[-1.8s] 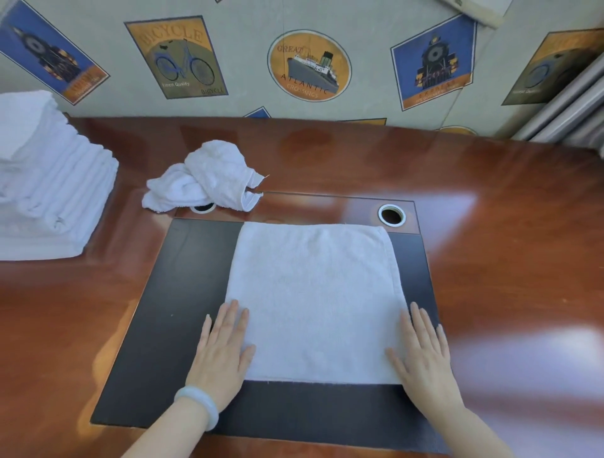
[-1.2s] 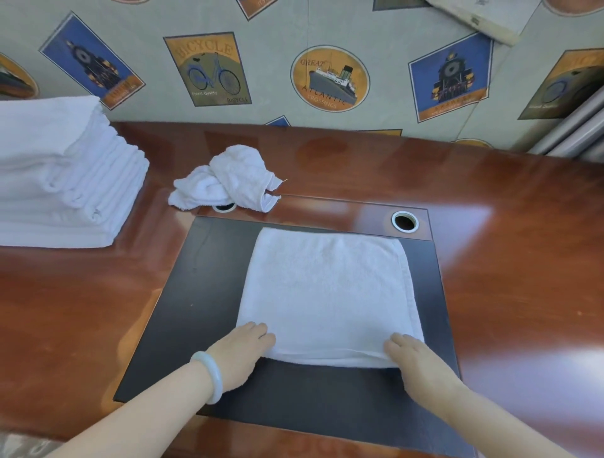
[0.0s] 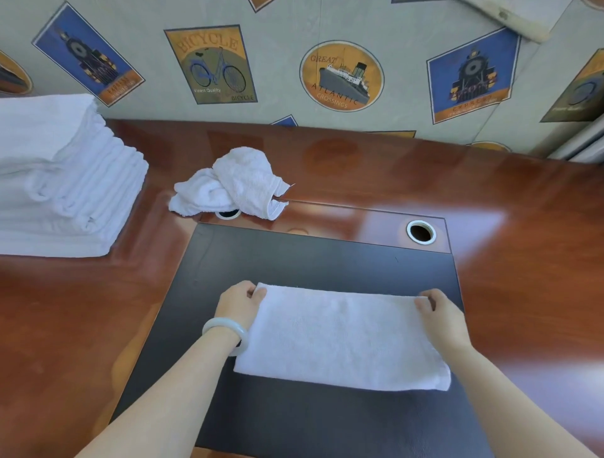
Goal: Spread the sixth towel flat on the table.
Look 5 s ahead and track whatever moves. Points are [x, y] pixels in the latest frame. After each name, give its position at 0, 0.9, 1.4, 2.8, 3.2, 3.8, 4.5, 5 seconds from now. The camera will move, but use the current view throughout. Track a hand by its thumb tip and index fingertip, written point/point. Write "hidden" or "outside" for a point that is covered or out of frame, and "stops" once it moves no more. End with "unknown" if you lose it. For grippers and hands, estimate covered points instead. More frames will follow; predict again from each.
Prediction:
smooth white towel: [342, 337] [335, 337] [339, 337] [348, 338] [350, 342] [350, 342] [350, 342] [353, 347]
left hand: [259, 288]/[253, 303] [378, 361]/[387, 323] [360, 363]/[362, 318] [236, 356]/[230, 367] [255, 326]/[255, 307] [296, 321]/[294, 293] [317, 353]/[318, 325] [269, 332]/[254, 320]
right hand: [422, 300]/[418, 302] [438, 374]/[441, 367] [374, 335]/[374, 301] [263, 318]/[261, 292] [279, 310]/[282, 279] [408, 343]/[426, 316] [384, 361]/[392, 328] [435, 365]/[445, 359]

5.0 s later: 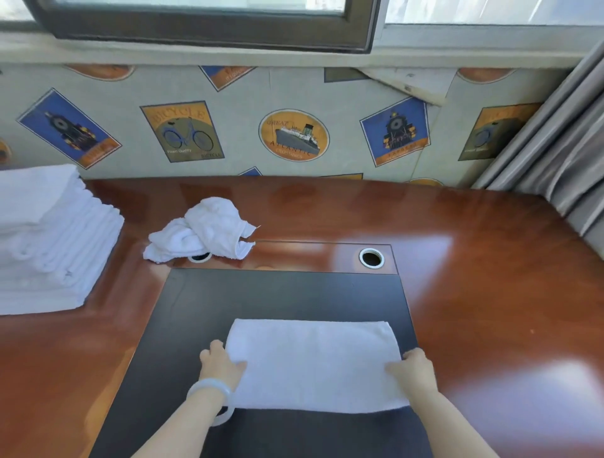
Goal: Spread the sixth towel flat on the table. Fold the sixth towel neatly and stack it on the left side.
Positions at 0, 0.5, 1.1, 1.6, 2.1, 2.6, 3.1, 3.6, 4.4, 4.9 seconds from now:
smooth white towel: [314, 365] [270, 345] [36, 235] [57, 219] [74, 226] [23, 220] [24, 204] stops
white terry towel with loose threads: [203, 232] [203, 232] [203, 232] [203, 232] [203, 232] [203, 232] [201, 231] [227, 211] [284, 267] [288, 279]
left hand: [240, 362]/[225, 352] [189, 333]/[192, 336] outside outside outside [30, 174]/[31, 160] [183, 251]/[181, 231] [173, 216]/[179, 210] [265, 289]/[268, 270] [278, 277]/[276, 261]
right hand: [390, 374]/[398, 368] [325, 306]/[323, 302] [22, 177]/[31, 175] [50, 197]/[59, 203] [49, 198]/[60, 193] [120, 204]/[125, 200] [228, 235]/[234, 236] [274, 169]/[271, 172] [393, 257]/[392, 255] [356, 297]/[358, 290]

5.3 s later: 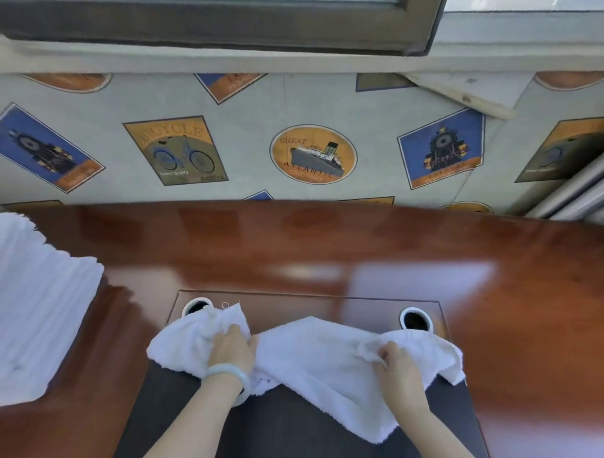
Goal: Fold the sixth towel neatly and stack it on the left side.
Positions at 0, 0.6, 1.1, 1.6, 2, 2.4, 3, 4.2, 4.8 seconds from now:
white terry towel with loose threads: [307, 361] [336, 407] outside outside outside outside outside [311, 280] [318, 431]
left hand: [249, 337]/[241, 344] [332, 457]/[330, 411] [222, 399]/[236, 393] [301, 407]/[302, 417] [317, 441]/outside outside [209, 440]/[215, 450] [166, 323]/[177, 321] outside
right hand: [383, 358]/[379, 353] [328, 431]/[349, 417] outside [318, 430]/[325, 447] [323, 457]/[323, 433] outside/[333, 433] [491, 391]/[495, 394] [461, 318]/[468, 319] outside

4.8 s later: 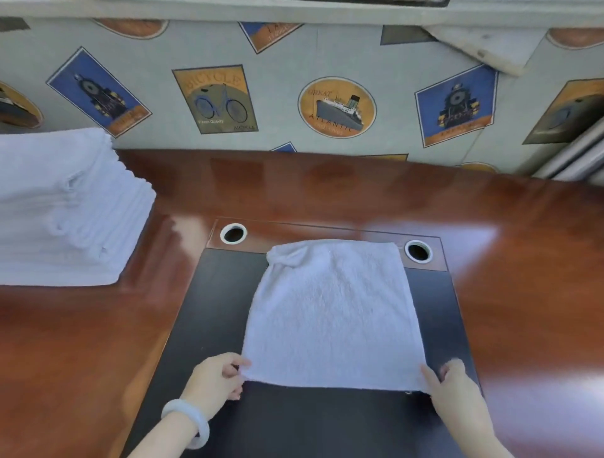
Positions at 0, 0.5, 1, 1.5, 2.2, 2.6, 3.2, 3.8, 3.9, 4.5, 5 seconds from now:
white terry towel with loose threads: [333, 316] [337, 308] [331, 301] [332, 297] [328, 293] [327, 292] [332, 300] stops
left hand: [235, 378]/[246, 369] [285, 301]/[278, 294] [286, 318]/[275, 297] [288, 319]/[277, 295] [288, 320]/[279, 298] [287, 320]/[278, 300] [265, 236]/[257, 241] [270, 226]/[269, 219] [288, 235]/[290, 230] [322, 260]/[322, 246] [327, 273]/[326, 256]
right hand: [427, 371]/[442, 384] [330, 285]/[329, 286] [279, 250]/[281, 253] [290, 229]/[291, 235] [291, 231]/[290, 233] [295, 219]/[286, 217] [388, 249]/[389, 244] [388, 241]/[390, 229] [344, 248]/[343, 235] [328, 258]/[332, 245] [332, 267]/[335, 251]

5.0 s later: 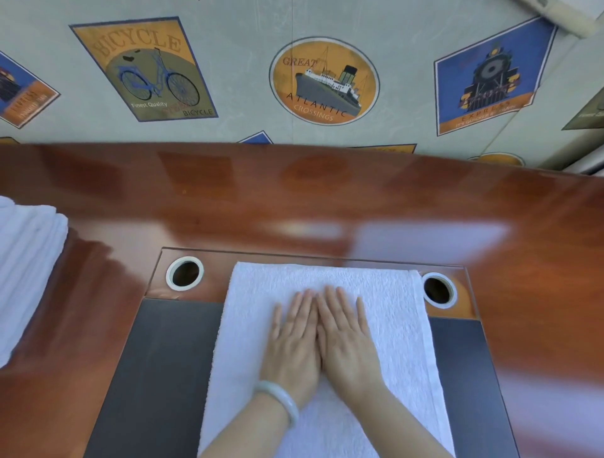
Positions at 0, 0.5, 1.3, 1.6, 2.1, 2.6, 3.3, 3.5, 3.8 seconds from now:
white terry towel with loose threads: [326, 364] [326, 364] [326, 364] [326, 364] [328, 373] outside outside outside outside
left hand: [316, 334]/[315, 302] [322, 379]/[323, 341] [240, 436]/[239, 387] outside/[240, 430] outside outside/[224, 451] [199, 428]/[204, 446] [194, 413]/[202, 424] [198, 414]/[205, 426]
right hand: [323, 325]/[326, 295] [333, 370]/[338, 334] [407, 438]/[414, 388] outside/[415, 440] outside outside/[436, 452] [430, 406]/[419, 407] [427, 389]/[421, 393] [423, 391]/[413, 395]

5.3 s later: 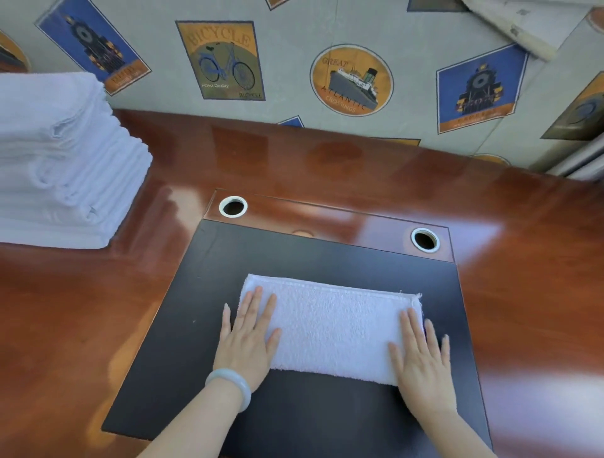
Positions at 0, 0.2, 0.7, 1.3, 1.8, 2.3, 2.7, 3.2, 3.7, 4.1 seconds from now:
left hand: [274, 326]/[267, 292] [232, 334]/[226, 314] [234, 353]/[239, 340] [241, 356]/[233, 354] [226, 351]/[220, 359] [279, 326]/[279, 292] [346, 343]/[355, 310] [345, 346]/[353, 316] [325, 324]/[323, 291] [294, 316]/[293, 288]
right hand: [395, 345]/[406, 315] [359, 337]/[363, 313] [254, 309]/[244, 282] [252, 307]/[248, 277] [250, 310]/[248, 282] [359, 335]/[365, 304] [430, 388]/[434, 386] [439, 394]/[442, 402] [339, 329]/[338, 299] [380, 320]/[395, 296]

